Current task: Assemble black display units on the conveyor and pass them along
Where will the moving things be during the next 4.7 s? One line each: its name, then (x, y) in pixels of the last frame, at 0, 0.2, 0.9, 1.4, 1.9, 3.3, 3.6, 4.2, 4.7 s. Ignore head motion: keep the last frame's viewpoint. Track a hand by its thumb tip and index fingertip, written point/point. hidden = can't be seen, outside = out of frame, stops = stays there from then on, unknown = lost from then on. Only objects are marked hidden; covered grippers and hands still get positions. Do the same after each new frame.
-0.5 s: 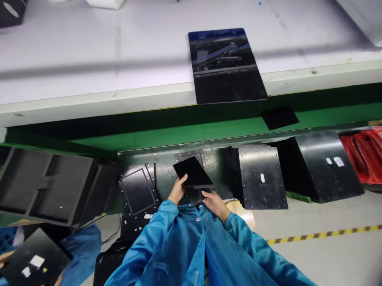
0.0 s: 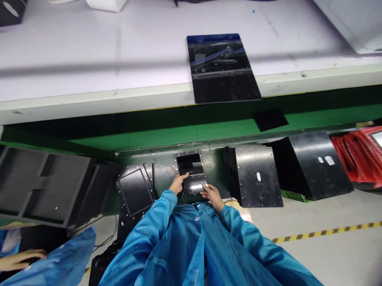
black fixture base with cutouts: (191, 171) (191, 171) (191, 171) (191, 171) (191, 171) (191, 171) (191, 171) (191, 171) (186, 185)
black fixture cover plate: (135, 191) (135, 191) (135, 191) (135, 191) (135, 191) (131, 192) (131, 195) (152, 178) (187, 179)
left hand: (190, 172)/(188, 173) (187, 177)/(183, 176) (183, 193)/(177, 195) (179, 192)/(174, 196) (176, 176)/(172, 175) (130, 199)/(118, 206) (142, 203)/(124, 212) (162, 192)/(158, 187) (178, 178)/(177, 178)
right hand: (201, 184)/(204, 187) (201, 183)/(205, 187) (202, 187)/(207, 187) (197, 191)/(203, 190) (198, 173)/(201, 169) (157, 195)/(157, 197) (150, 194)/(151, 190) (160, 180)/(164, 181) (200, 179)/(200, 178)

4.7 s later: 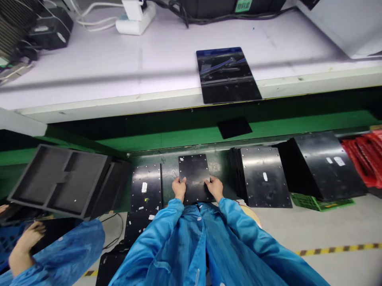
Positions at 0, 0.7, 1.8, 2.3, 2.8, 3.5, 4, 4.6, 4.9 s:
glossy black display panel: (234, 127) (234, 127) (234, 127) (234, 127) (234, 127) (234, 127) (234, 127) (202, 127) (198, 128)
black fixture cover plate: (195, 178) (199, 175) hidden hidden hidden hidden (269, 175) stops
black fixture base with cutouts: hidden hidden (154, 186) (172, 174) (168, 177) (162, 177) (185, 178) (189, 178) (189, 178)
black fixture cover plate with white label and yellow mark: (146, 188) (146, 188) (151, 184) (169, 173) (160, 181) (148, 189) (151, 185) (156, 181) (156, 181)
left hand: (185, 178)/(184, 178) (187, 182)/(185, 180) (151, 186)/(140, 189) (176, 178)/(161, 173) (164, 179)/(167, 171) (142, 184)/(150, 183) (134, 190)/(138, 192) (190, 144)/(187, 127) (184, 139)/(180, 128)
right hand: (206, 180)/(206, 179) (212, 167)/(214, 172) unknown

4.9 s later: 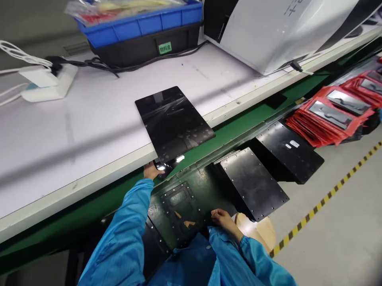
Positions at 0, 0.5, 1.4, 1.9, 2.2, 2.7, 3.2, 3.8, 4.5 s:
glossy black display panel: (169, 164) (167, 204) (175, 222) (179, 217) (180, 216) (182, 215) (180, 210) (171, 219) (171, 219)
black fixture cover plate with white label and yellow mark: (152, 242) (152, 242) (152, 242) (152, 242) (152, 242) (152, 242) (152, 242) (135, 253) (131, 260)
left hand: (161, 171)/(153, 161) (153, 199)/(151, 199) (180, 229)/(177, 234) (179, 235)/(176, 243) (180, 241)/(177, 249) (181, 241)/(177, 249) (165, 197)/(161, 196) (149, 258)/(135, 282) (171, 275)/(168, 266)
right hand: (212, 214)/(212, 215) (179, 197)/(176, 202) (185, 200)/(185, 193) (197, 218)/(200, 211) (201, 227)/(204, 219) (201, 227)/(203, 215) (182, 188)/(182, 183) (179, 200)/(179, 200) (150, 247)/(154, 236)

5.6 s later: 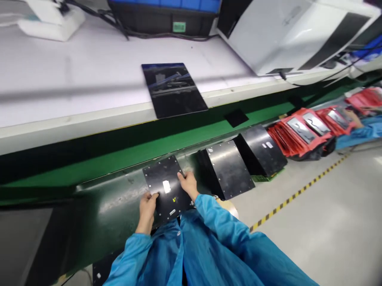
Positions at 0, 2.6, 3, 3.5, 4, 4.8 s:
black fixture cover plate with white label and yellow mark: (167, 188) hidden hidden hidden (233, 164) (233, 164)
black fixture base with cutouts: hidden (143, 207) (147, 201) (139, 215) (146, 211) (154, 189)
black fixture cover plate with two white labels: hidden (140, 200) (147, 200) (139, 218) (132, 219) (122, 213)
right hand: (180, 173)/(183, 177) (139, 207)/(141, 193) (140, 206)/(145, 194) unknown

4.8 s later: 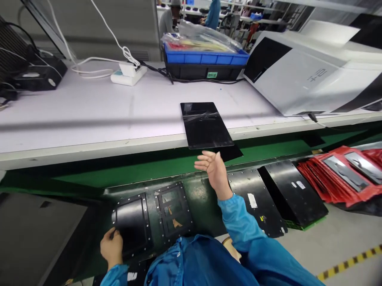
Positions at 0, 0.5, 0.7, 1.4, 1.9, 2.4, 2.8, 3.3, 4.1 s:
glossy black display panel: (205, 124) (192, 165) (176, 209) (161, 250) (168, 219) (170, 209) (170, 207) (171, 207) (173, 209)
left hand: (117, 230)/(117, 229) (143, 219)/(150, 192) (124, 233)/(146, 198) (129, 268)/(158, 254) (159, 229)/(161, 222) (163, 219)/(160, 219) (162, 222)/(157, 226) (164, 230)/(158, 231) (156, 197)/(151, 194)
right hand: (212, 154)/(200, 153) (209, 203)/(206, 201) (195, 228)/(196, 231) (187, 228)/(188, 226) (180, 201)/(179, 200) (174, 204)/(177, 204) (179, 204)/(181, 197) (185, 223)/(191, 220) (177, 187)/(180, 182)

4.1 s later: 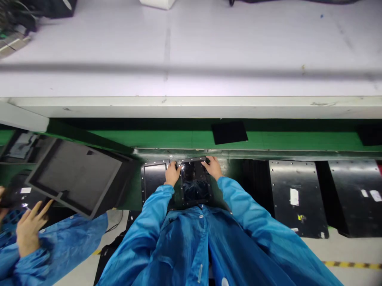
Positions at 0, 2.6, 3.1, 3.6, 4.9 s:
black fixture base with cutouts: (195, 184) (193, 188) (195, 189) (260, 210) hidden
black fixture cover plate with two white labels: (155, 180) (193, 181) (194, 183) (243, 193) hidden
left hand: (180, 168)/(176, 165) (180, 182)/(181, 178) (184, 184)/(182, 181) (246, 206)/(237, 193) (147, 222)/(150, 217)
right hand: (203, 163)/(206, 159) (206, 178)/(207, 179) (205, 176)/(206, 179) (275, 188)/(278, 193) (193, 193)/(195, 188)

